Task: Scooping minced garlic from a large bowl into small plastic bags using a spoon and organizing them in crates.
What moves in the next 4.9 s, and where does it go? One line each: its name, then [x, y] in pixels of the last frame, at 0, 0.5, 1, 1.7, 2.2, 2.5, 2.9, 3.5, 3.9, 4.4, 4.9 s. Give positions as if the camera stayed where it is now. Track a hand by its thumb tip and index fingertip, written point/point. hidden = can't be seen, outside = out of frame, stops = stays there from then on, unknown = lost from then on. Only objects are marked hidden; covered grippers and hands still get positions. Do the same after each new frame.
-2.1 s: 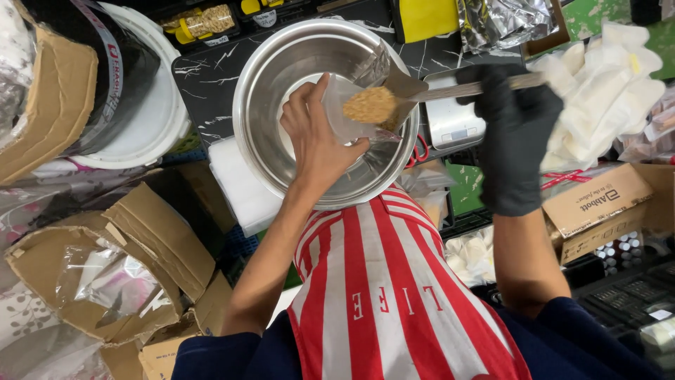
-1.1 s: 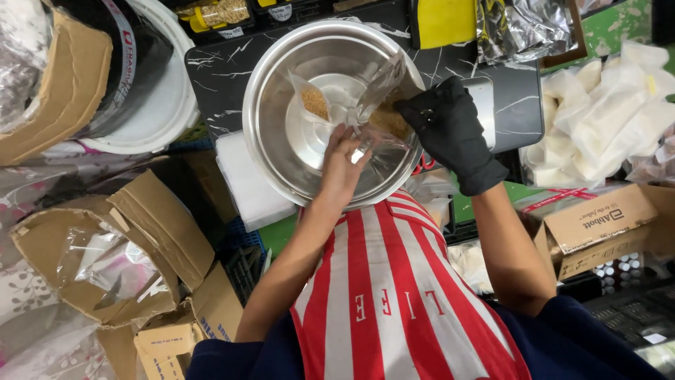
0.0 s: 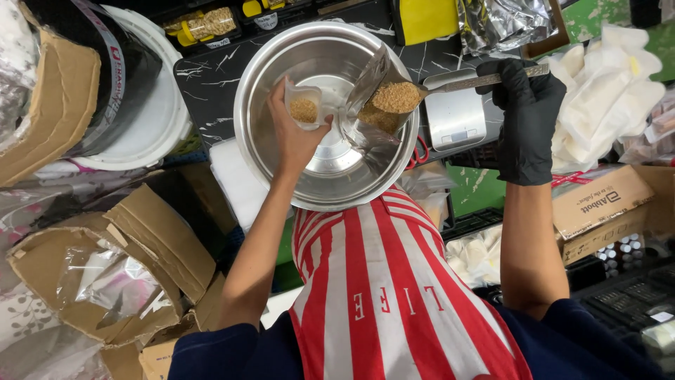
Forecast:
metal spoon: [456, 85] [471, 86] [381, 115] [404, 97] [436, 89] [440, 91] [493, 96] [642, 91] [529, 103] [417, 112] [428, 137]
frosted plastic pouch: [305, 108] [336, 116] [335, 106] [303, 102] [305, 106] [307, 119] [419, 178] [495, 96] [489, 93] stops
left hand: [332, 116]/[284, 78] [359, 138]/[315, 83] [358, 130]/[313, 74] [364, 154]/[312, 131] [341, 122]/[271, 81] [331, 130]/[294, 80] [443, 214]/[455, 134] [514, 126]/[517, 58] [423, 169]/[401, 154] [352, 111]/[343, 98] [356, 153]/[344, 137]
right hand: [510, 59]/[485, 68] [539, 55]/[517, 64] [399, 125]/[389, 112] [396, 92]/[399, 94] [470, 65]/[454, 74] [469, 78]/[456, 77] [556, 85]/[533, 87] outside [572, 97]/[565, 92] [440, 102]/[433, 100] [454, 139]/[453, 133]

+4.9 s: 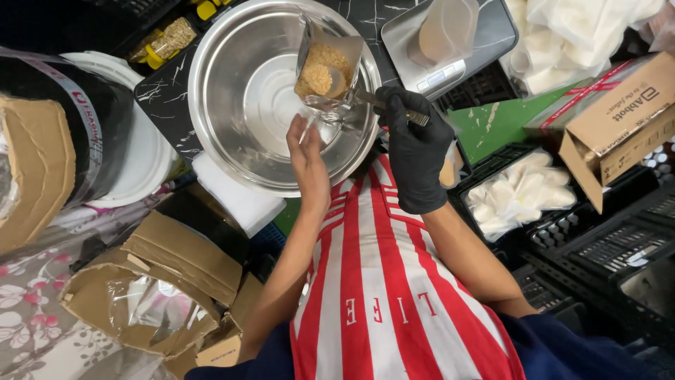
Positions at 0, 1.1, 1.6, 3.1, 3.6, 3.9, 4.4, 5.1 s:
metal spoon: [366, 97] [601, 20] [559, 47] [344, 79] [448, 81] [417, 96] [407, 126] [407, 107]
frosted plastic pouch: [447, 30] [462, 37] [476, 44] [463, 23] [458, 15] stops
left hand: [311, 133]/[300, 119] [487, 60]/outside [485, 71]/outside [483, 52]/outside [476, 75]/outside [430, 97]/[407, 50] [438, 63]/outside [484, 45]/outside
right hand: [393, 91]/[391, 84] [665, 7]/[633, 15] [607, 25]/[588, 33] [362, 95]/[349, 93] [488, 108]/[470, 99] [435, 126]/[434, 113] [423, 169]/[423, 148] [439, 147]/[426, 130]

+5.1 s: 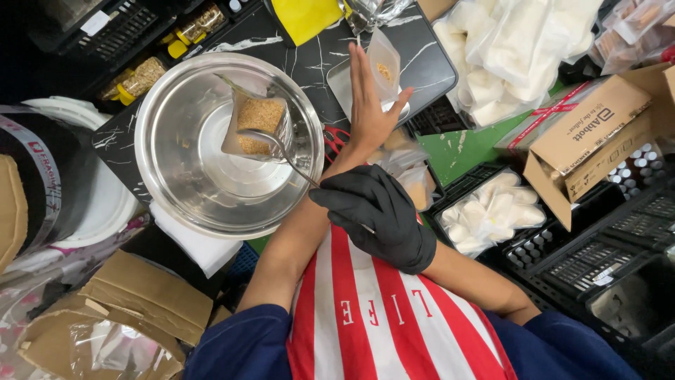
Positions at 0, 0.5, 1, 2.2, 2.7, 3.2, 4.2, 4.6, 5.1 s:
metal spoon: [298, 171] [541, 72] [458, 189] [297, 282] hidden hidden [241, 261] [229, 244] [201, 250]
frosted plastic pouch: [384, 66] [379, 127] [348, 202] [202, 261] [125, 187] [88, 151] [33, 177] stops
frosted plastic pouch: hidden hidden hidden hidden [196, 218] [148, 265] [183, 252] [141, 246] [116, 212]
left hand: [410, 89]/[358, 48] [353, 116]/[358, 113] [355, 200]/[342, 187] [114, 252]/[108, 238] [237, 251]/[230, 238] [145, 288]/[159, 280] [220, 278]/[209, 293] [196, 257]/[213, 274] [169, 254]/[179, 271]
right hand: [334, 205]/[317, 192] [511, 93]/[484, 68] [363, 188]/[390, 176] [225, 237]/[259, 249] unknown

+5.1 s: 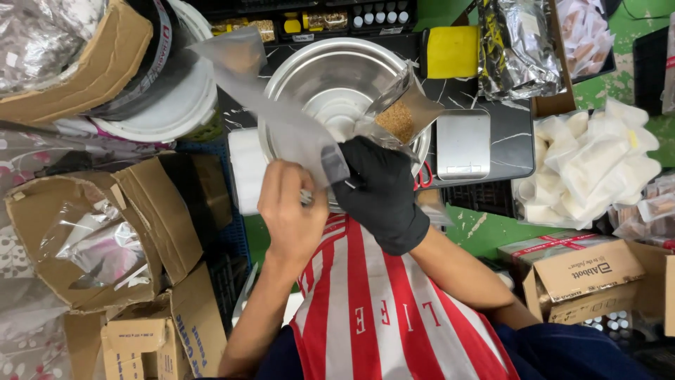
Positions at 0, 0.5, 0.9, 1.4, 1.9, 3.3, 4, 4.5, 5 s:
metal spoon: [349, 184] [383, 170] [408, 160] [422, 155] [395, 183] [429, 189] [477, 141] [559, 110] [552, 88]
frosted plastic pouch: [280, 116] [237, 78] [309, 104] [337, 117] [309, 121] [328, 227] [308, 178] [327, 181] [318, 187]
sealed silver foil bag: [521, 47] [521, 47] [521, 47] [521, 47] [521, 47] [521, 47] [521, 47] [515, 40] [505, 35]
left hand: [302, 174]/[308, 193] [323, 160]/[341, 144] [241, 110]/[198, 76] [264, 107]/[253, 120] [237, 103]/[235, 105] [352, 255]/[395, 188] [282, 142]/[306, 129] [289, 150]/[314, 138] [277, 164]/[300, 148]
right hand: [328, 153]/[329, 158] [346, 172]/[348, 168] [371, 140]/[376, 147] [373, 130]/[372, 154] [393, 172]/[369, 158] [373, 231]/[357, 220] [502, 130]/[487, 134] [483, 74]/[546, 30] [477, 59]/[486, 50]

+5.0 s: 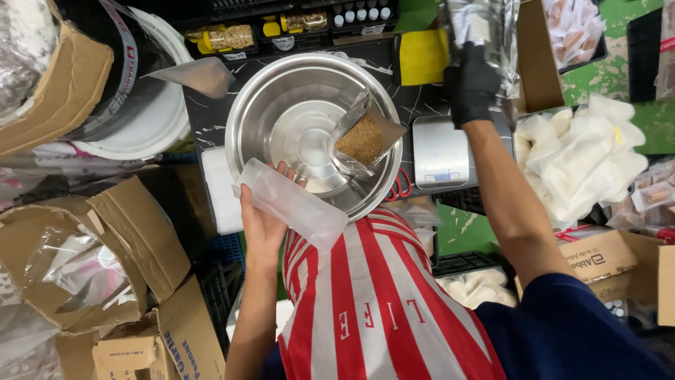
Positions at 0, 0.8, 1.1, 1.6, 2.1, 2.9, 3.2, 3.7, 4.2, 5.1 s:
metal spoon: [526, 94] [502, 50] [500, 134] [476, 163] [449, 149] [390, 120] [404, 132] [416, 140] [426, 141] [411, 148]
frosted plastic pouch: [292, 204] [307, 192] [320, 191] [315, 195] [324, 188] [331, 175] [313, 162] [308, 143] [308, 138] [308, 145]
sealed silver foil bag: [480, 37] [413, 68] stops
left hand: [245, 187]/[271, 165] [264, 168]/[292, 151] [279, 164]/[306, 150] [274, 166]/[298, 155] [284, 157]/[308, 148] [300, 148]/[307, 143] [307, 146]/[287, 127] [330, 175]/[292, 112] [334, 173]/[296, 108] [329, 175]/[299, 116]
right hand: [455, 61]/[462, 52] [482, 52]/[466, 58] [522, 84]/[503, 81] [430, 129]/[453, 108] [472, 115]/[475, 117] [372, 116]/[366, 132] [424, 122]/[410, 122] [444, 138]/[428, 132] [466, 139]/[447, 134] [436, 148]/[416, 144]

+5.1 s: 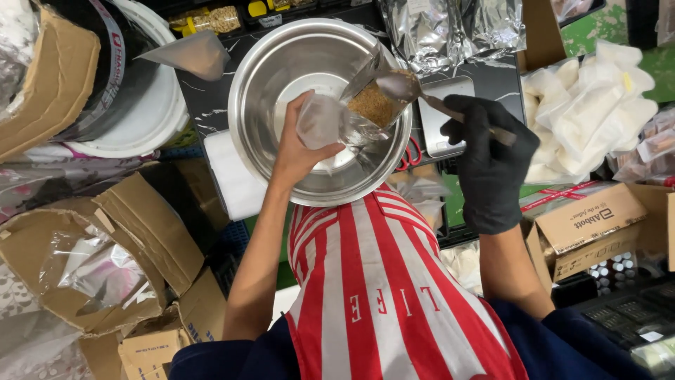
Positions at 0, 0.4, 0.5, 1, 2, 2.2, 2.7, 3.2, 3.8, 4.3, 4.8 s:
metal spoon: [441, 107] [398, 94] [405, 97] [429, 94] [437, 79] [388, 98] [457, 87] [408, 84] [432, 75] [454, 69] [360, 128]
frosted plastic pouch: [322, 120] [337, 122] [337, 121] [326, 128] [330, 118] [336, 118] [320, 128] [350, 137] [332, 138] [327, 123] [331, 124]
left hand: [347, 150]/[310, 91] [359, 151]/[325, 93] [359, 151]/[325, 95] [352, 155]/[311, 101] [358, 148]/[317, 85] [361, 150]/[322, 85] [350, 151]/[308, 96] [370, 163]/[337, 105] [359, 157]/[319, 108] [353, 146]/[309, 91] [355, 146]/[310, 88]
right hand: [469, 102]/[445, 102] [391, 87]/[382, 91] [412, 82]/[398, 84] [473, 72]/[441, 80] [493, 31]/[456, 67] [394, 74]/[382, 100] [474, 73]/[480, 79] [387, 82]/[390, 83] [476, 38]/[444, 62] [523, 23]/[504, 23] [384, 154]/[393, 150]

